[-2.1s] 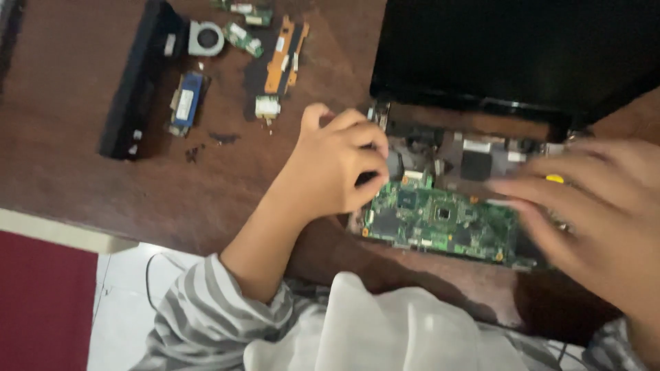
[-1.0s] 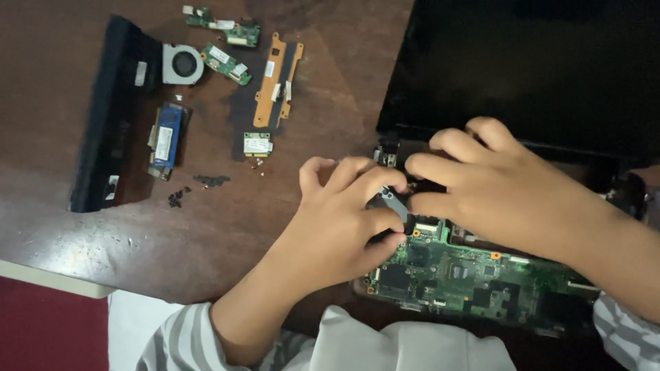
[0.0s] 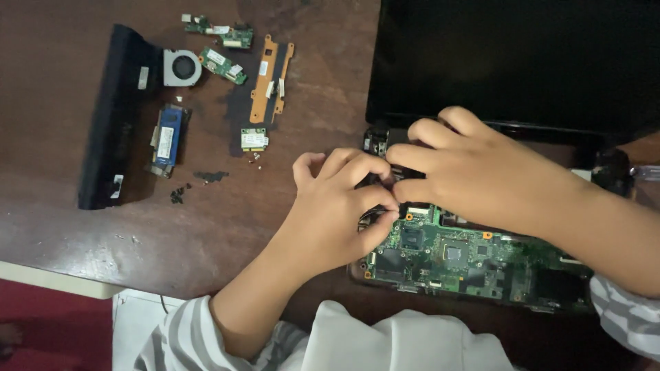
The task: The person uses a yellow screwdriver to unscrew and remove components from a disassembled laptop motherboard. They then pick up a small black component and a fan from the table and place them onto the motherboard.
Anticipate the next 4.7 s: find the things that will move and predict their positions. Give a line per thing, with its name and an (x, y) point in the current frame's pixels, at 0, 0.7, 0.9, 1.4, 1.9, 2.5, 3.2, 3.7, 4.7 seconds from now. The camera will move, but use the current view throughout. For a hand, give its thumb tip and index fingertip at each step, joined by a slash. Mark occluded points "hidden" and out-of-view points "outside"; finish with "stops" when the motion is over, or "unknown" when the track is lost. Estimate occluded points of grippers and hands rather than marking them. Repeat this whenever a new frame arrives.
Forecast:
left hand: (390, 212)/(388, 219) (390, 214)/(382, 219) (390, 215)/(383, 222) (389, 215)/(385, 224) (396, 209)/(390, 215) (392, 209)/(392, 219) (382, 200)/(389, 215) (394, 222)/(397, 218) (371, 209)/(389, 221)
right hand: (441, 171)/(408, 192) (437, 195)/(427, 201) (441, 201)/(426, 198) (420, 210)/(420, 205) (423, 200)/(422, 201) (419, 201)/(423, 202) (428, 193)/(432, 206) (426, 202)/(433, 205) (440, 205)/(440, 207)

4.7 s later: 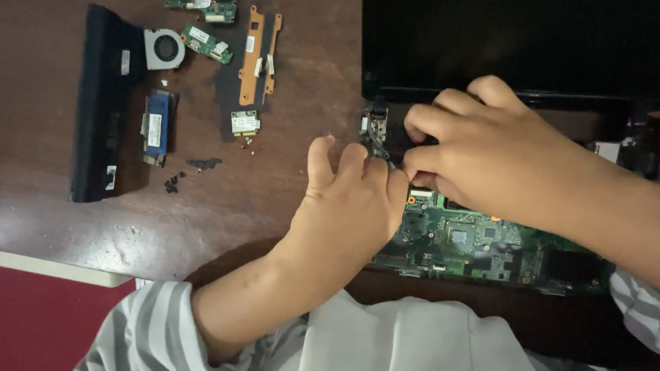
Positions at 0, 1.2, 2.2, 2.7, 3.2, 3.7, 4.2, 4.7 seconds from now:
black laptop cable with connector: hidden (394, 175) (373, 132) (373, 132) (369, 142) (362, 160) (361, 162) (380, 153)
left hand: (354, 183)/(373, 195) (324, 206)/(344, 203) (353, 176)/(366, 169) (351, 179)/(359, 178) (364, 176)/(367, 168) (357, 156)/(359, 156) (359, 154)/(360, 152) (371, 164)/(368, 171)
right hand: (432, 176)/(431, 178) (404, 154)/(418, 167) (436, 134)/(408, 125) (464, 157)/(437, 142) (426, 128)/(398, 142) (402, 153)/(391, 154) (393, 158)/(388, 154) (410, 154)/(407, 154)

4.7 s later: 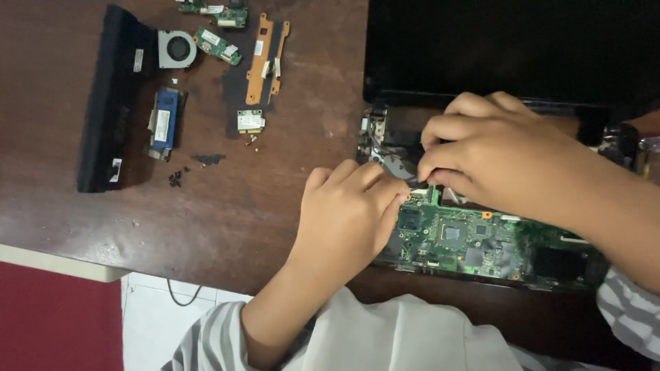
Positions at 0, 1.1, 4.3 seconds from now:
black laptop cable with connector: (418, 184) (414, 168) (426, 158)
left hand: (400, 192)/(397, 199) (399, 188)/(398, 172) (405, 167)/(414, 170)
right hand: (435, 182)/(431, 182) (442, 159)/(420, 150) unknown

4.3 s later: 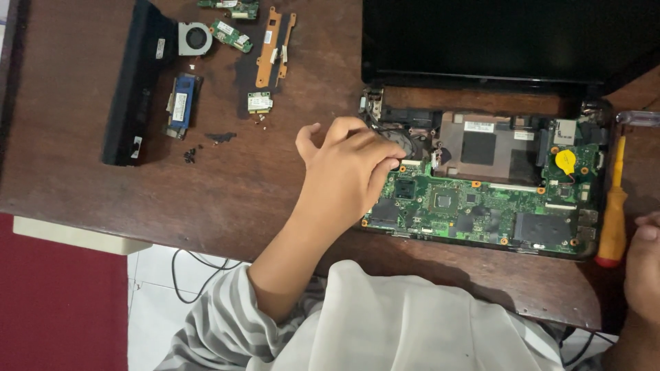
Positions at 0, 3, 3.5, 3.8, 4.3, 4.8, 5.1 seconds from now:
small silver cooling fan: (194, 38) (188, 51) (183, 47) (341, 129) (380, 143) stops
black laptop cable with connector: (408, 149) (430, 159) (430, 159) (430, 159) hidden hidden hidden
left hand: (390, 160)/(398, 163) (204, 59)/(200, 35) (207, 57)/(183, 27) (361, 139)/(365, 114) (390, 155)/(389, 124) (393, 166)/(391, 128) (395, 166)/(396, 127)

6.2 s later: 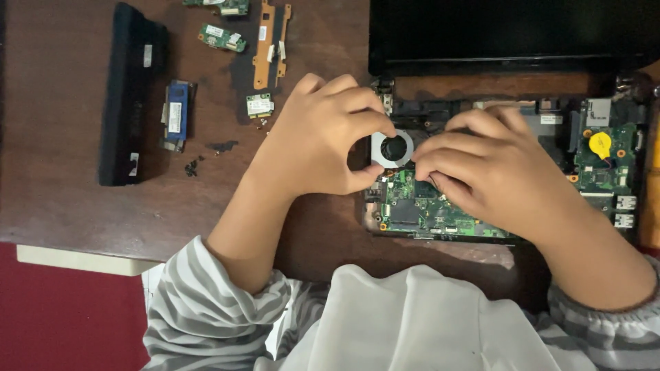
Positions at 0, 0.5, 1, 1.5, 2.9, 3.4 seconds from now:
small silver cooling fan: (392, 148) (394, 147) (236, 50) (185, 31) (196, 37) (198, 41)
left hand: (380, 163)/(388, 136) (379, 162)/(395, 137) (217, 64)/(220, 34) (167, 21)/(170, 10) (212, 41)/(222, 26) (194, 10)/(184, 3)
right hand: (430, 171)/(423, 174) (430, 171)/(422, 174) (432, 178)/(424, 180) (425, 180)/(421, 185) (426, 185)/(421, 188) (422, 190)/(416, 191)

